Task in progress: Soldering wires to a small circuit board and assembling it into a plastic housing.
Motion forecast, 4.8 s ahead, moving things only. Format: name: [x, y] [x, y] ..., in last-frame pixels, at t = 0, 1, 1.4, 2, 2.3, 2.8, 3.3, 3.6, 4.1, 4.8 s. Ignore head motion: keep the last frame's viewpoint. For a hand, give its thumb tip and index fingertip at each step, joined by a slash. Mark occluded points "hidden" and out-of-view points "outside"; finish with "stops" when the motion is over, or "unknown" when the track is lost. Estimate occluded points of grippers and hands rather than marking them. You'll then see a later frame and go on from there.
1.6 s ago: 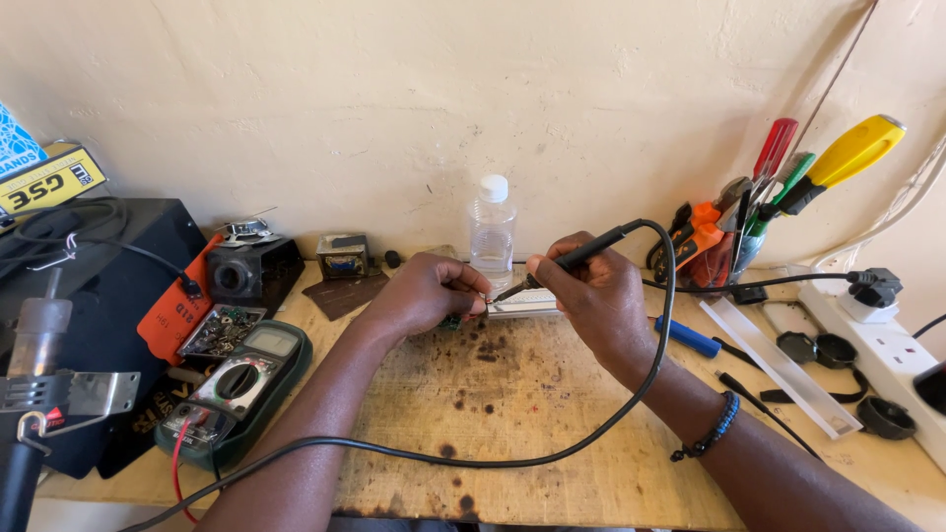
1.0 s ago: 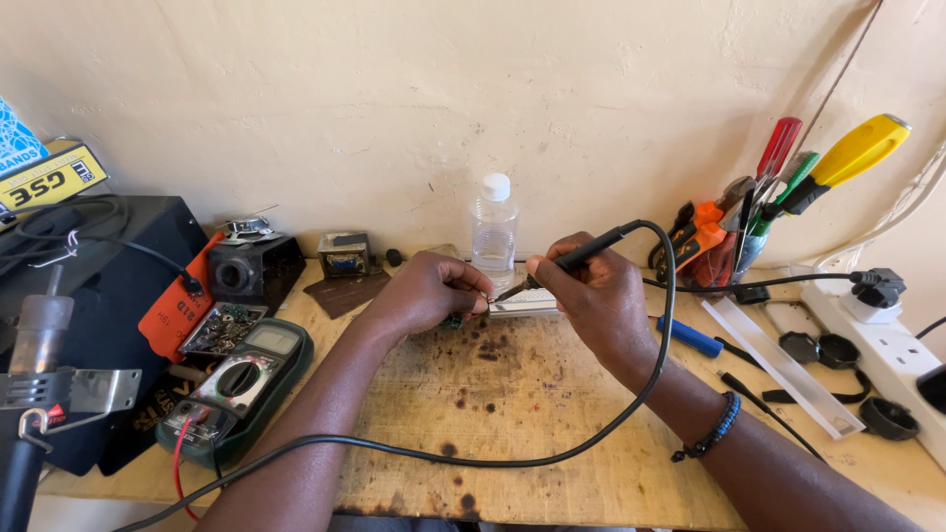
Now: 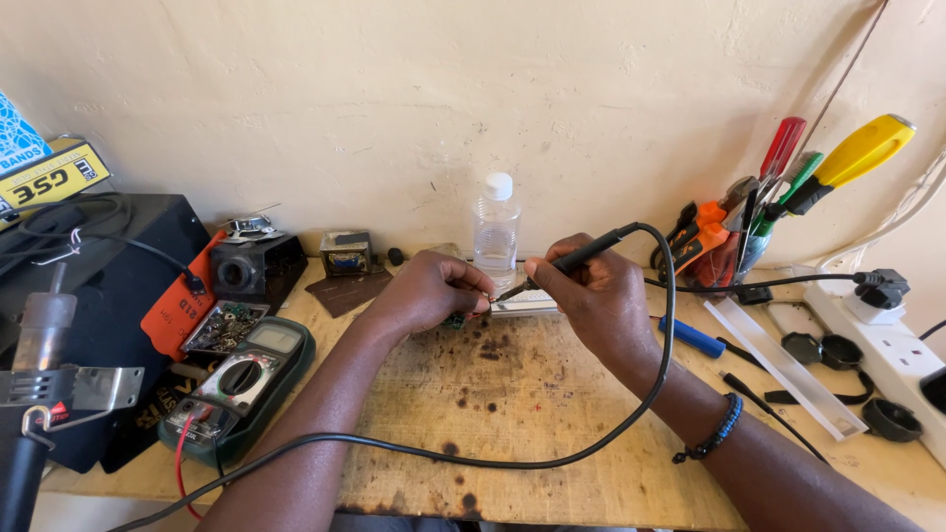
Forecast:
black soldering iron: [568, 262] [572, 261] [573, 260] [574, 261] [573, 260] [573, 261] [553, 211] [293, 163] [191, 277] hidden
small green circuit board: [455, 321] [455, 322] [456, 321] [455, 321] [455, 321] [455, 322] [458, 326] [467, 339] hidden hidden
right hand: [531, 262]/[544, 272] [534, 255]/[548, 269] [535, 254]/[547, 268] [536, 253]/[550, 267] [537, 258]/[549, 270] [534, 255]/[548, 269] [511, 207]/[529, 216] [256, 185]/[272, 179] [198, 297]/[180, 272] [192, 359]/[158, 332]

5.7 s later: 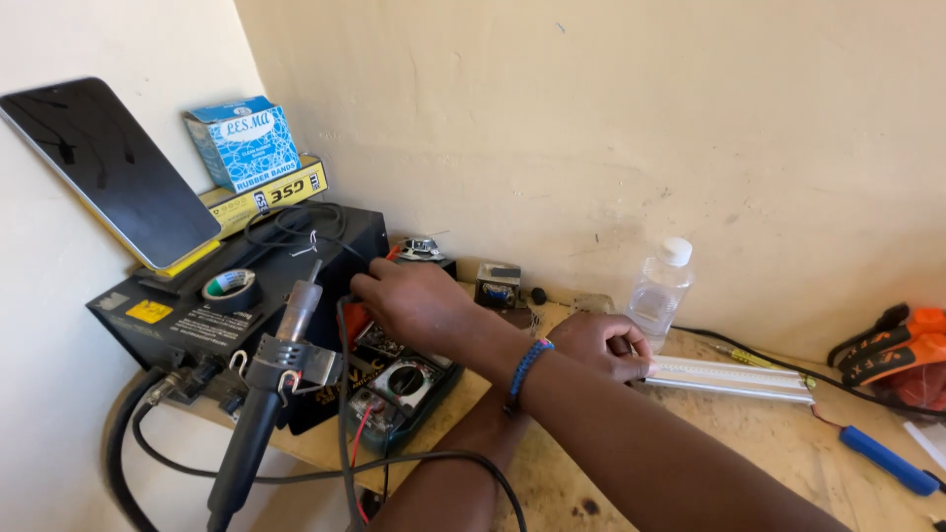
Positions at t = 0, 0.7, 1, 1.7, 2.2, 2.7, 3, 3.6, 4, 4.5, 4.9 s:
blue battery pack: [888, 460] [888, 460] [888, 460] [888, 460] [888, 460] [888, 460] [888, 460] [888, 460] [903, 471] [816, 424] [694, 415]
small green circuit board: hidden hidden hidden [618, 392] [611, 388] [605, 384] [604, 382] [609, 384] [630, 356] [637, 354] [663, 375]
left hand: [649, 372]/[648, 355] [649, 370]/[648, 355] [659, 369]/[651, 358] [682, 354]/[651, 360] [661, 349]/[654, 353] [637, 376]/[648, 354] [626, 376]/[634, 348] [605, 407]/[610, 379] [625, 372]/[624, 351] [640, 364]/[645, 335] [665, 391]/[672, 353]
right hand: [367, 298]/[357, 286] [382, 304]/[365, 282] [422, 416]/[421, 414] [352, 444]/[361, 453] [475, 393]/[451, 379] [732, 371]/[719, 365] [838, 370]/[814, 360] [829, 429]/[821, 408] [839, 437]/[834, 421] [767, 384]/[789, 389] [669, 379]/[671, 375]

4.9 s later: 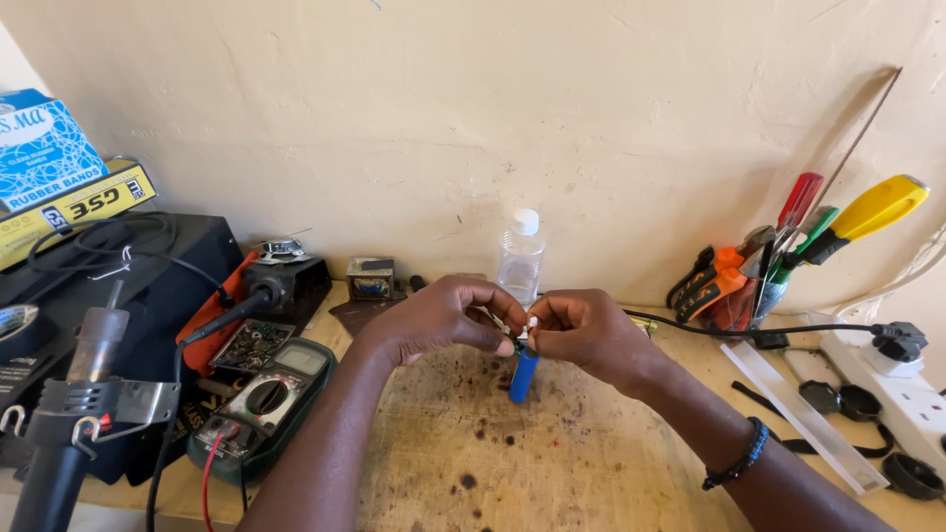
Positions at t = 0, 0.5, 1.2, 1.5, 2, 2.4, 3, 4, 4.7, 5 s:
blue battery pack: [523, 375] [526, 369] [527, 371] [506, 342] [455, 358] [440, 345] [441, 339] stops
small green circuit board: [516, 341] [512, 331] [513, 333] [520, 333] [523, 330] [522, 325] [513, 324] stops
left hand: [517, 357]/[525, 319] [520, 322]/[520, 309] [515, 319]/[514, 315] [505, 299]/[512, 296] [494, 321]/[499, 320] [493, 323]/[497, 321] [487, 313]/[489, 309] stops
right hand: [524, 344]/[526, 340] [532, 330]/[527, 322] [528, 350]/[514, 323] [532, 348]/[519, 327] [537, 342]/[526, 320] [537, 333]/[524, 316] [529, 328]/[512, 312] stops

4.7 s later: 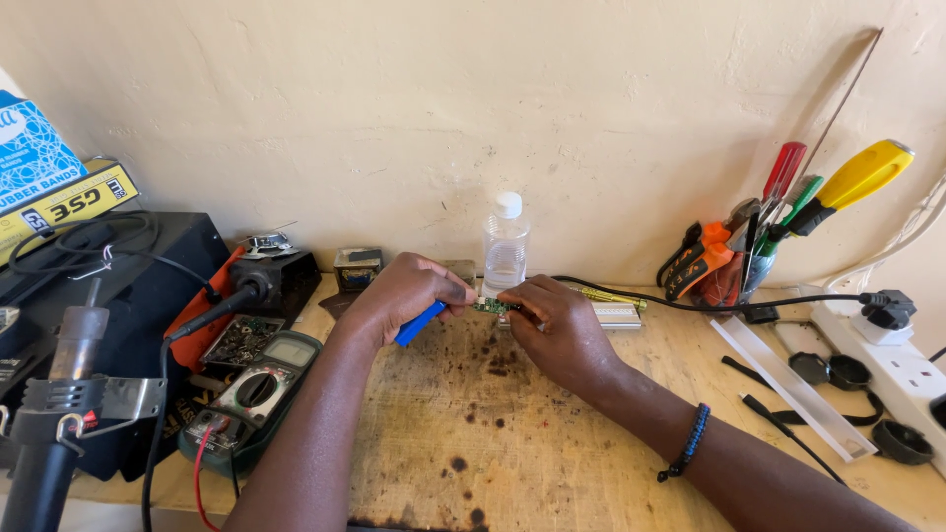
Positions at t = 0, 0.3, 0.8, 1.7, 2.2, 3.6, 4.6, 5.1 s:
right hand: [512, 308]/[497, 295] [511, 308]/[497, 296] [512, 310]/[496, 300] [510, 313]/[497, 298] [512, 312]/[498, 297] [534, 325]/[522, 307] [510, 321]/[516, 308] [514, 316]/[516, 310]

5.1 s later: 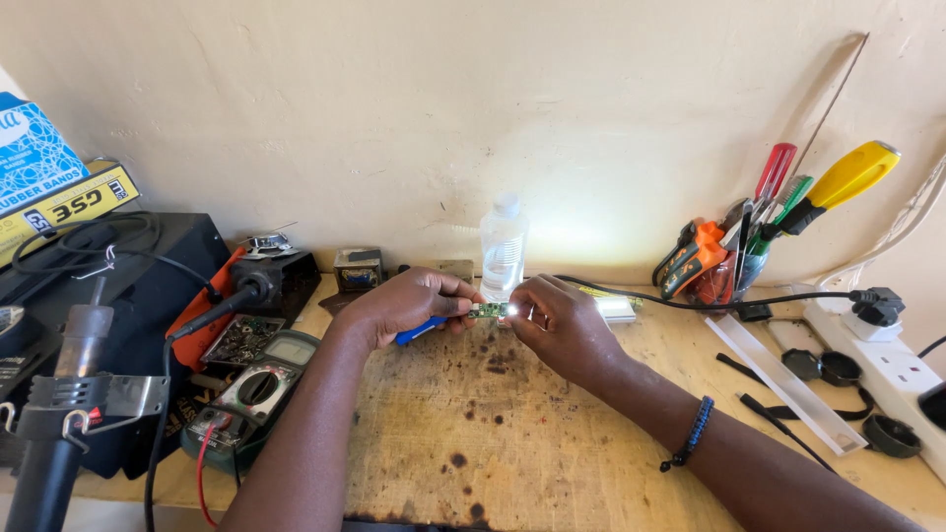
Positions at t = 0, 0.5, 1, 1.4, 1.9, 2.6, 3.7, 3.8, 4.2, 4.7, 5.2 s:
left hand: [468, 309]/[482, 306] [468, 304]/[482, 302] [476, 307]/[483, 308] [477, 317]/[480, 310] [482, 316]/[486, 311] [485, 320]/[490, 314] [483, 321]/[485, 315] [484, 322]/[486, 317] [483, 320]/[488, 314] [485, 321]/[487, 314] [492, 330]/[489, 325]
right hand: [513, 315]/[515, 309] [513, 312]/[515, 305] [513, 313]/[511, 298] [583, 262]/[576, 252] [504, 325]/[511, 314] [506, 310]/[515, 307] [506, 313]/[511, 306] [506, 316]/[511, 308] [506, 312]/[511, 304] [549, 282]/[543, 278] [495, 327]/[496, 307]

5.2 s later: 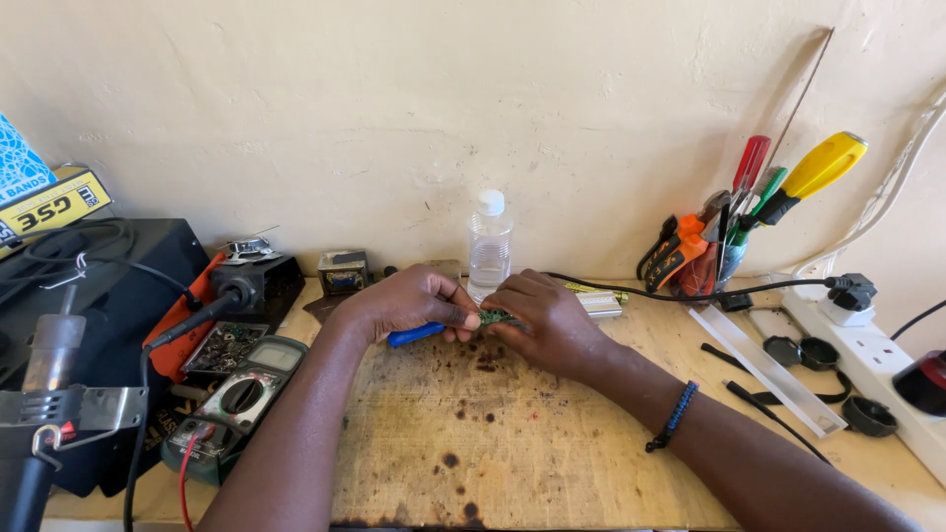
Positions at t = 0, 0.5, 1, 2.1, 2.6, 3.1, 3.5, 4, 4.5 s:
blue battery pack: [417, 332] [416, 335] [417, 334] [467, 311] [498, 342] [493, 347] [493, 352] [493, 345] [509, 349]
small green circuit board: [495, 316] [493, 318] [490, 309] [488, 258] [517, 296] [523, 318] [527, 328] [512, 308] [510, 295]
white LED light bar housing: [591, 306] [591, 306] [555, 307] [539, 277] [554, 289] [557, 312] [556, 320] [545, 309] [539, 280]
left hand: [481, 329]/[478, 324] [478, 330]/[478, 324] [474, 321]/[475, 319] [487, 287]/[485, 260] [529, 330]/[532, 289] [522, 352]/[532, 307] [514, 355]/[526, 313] [508, 337]/[509, 302] [514, 321]/[507, 292]
right hand: [484, 326]/[484, 306] [478, 326]/[484, 308] [490, 321]/[494, 295] [534, 302]/[527, 267] [550, 321]/[537, 276] [545, 335]/[539, 293] [542, 337]/[538, 301] [538, 334]/[528, 293] [549, 303]/[527, 267]

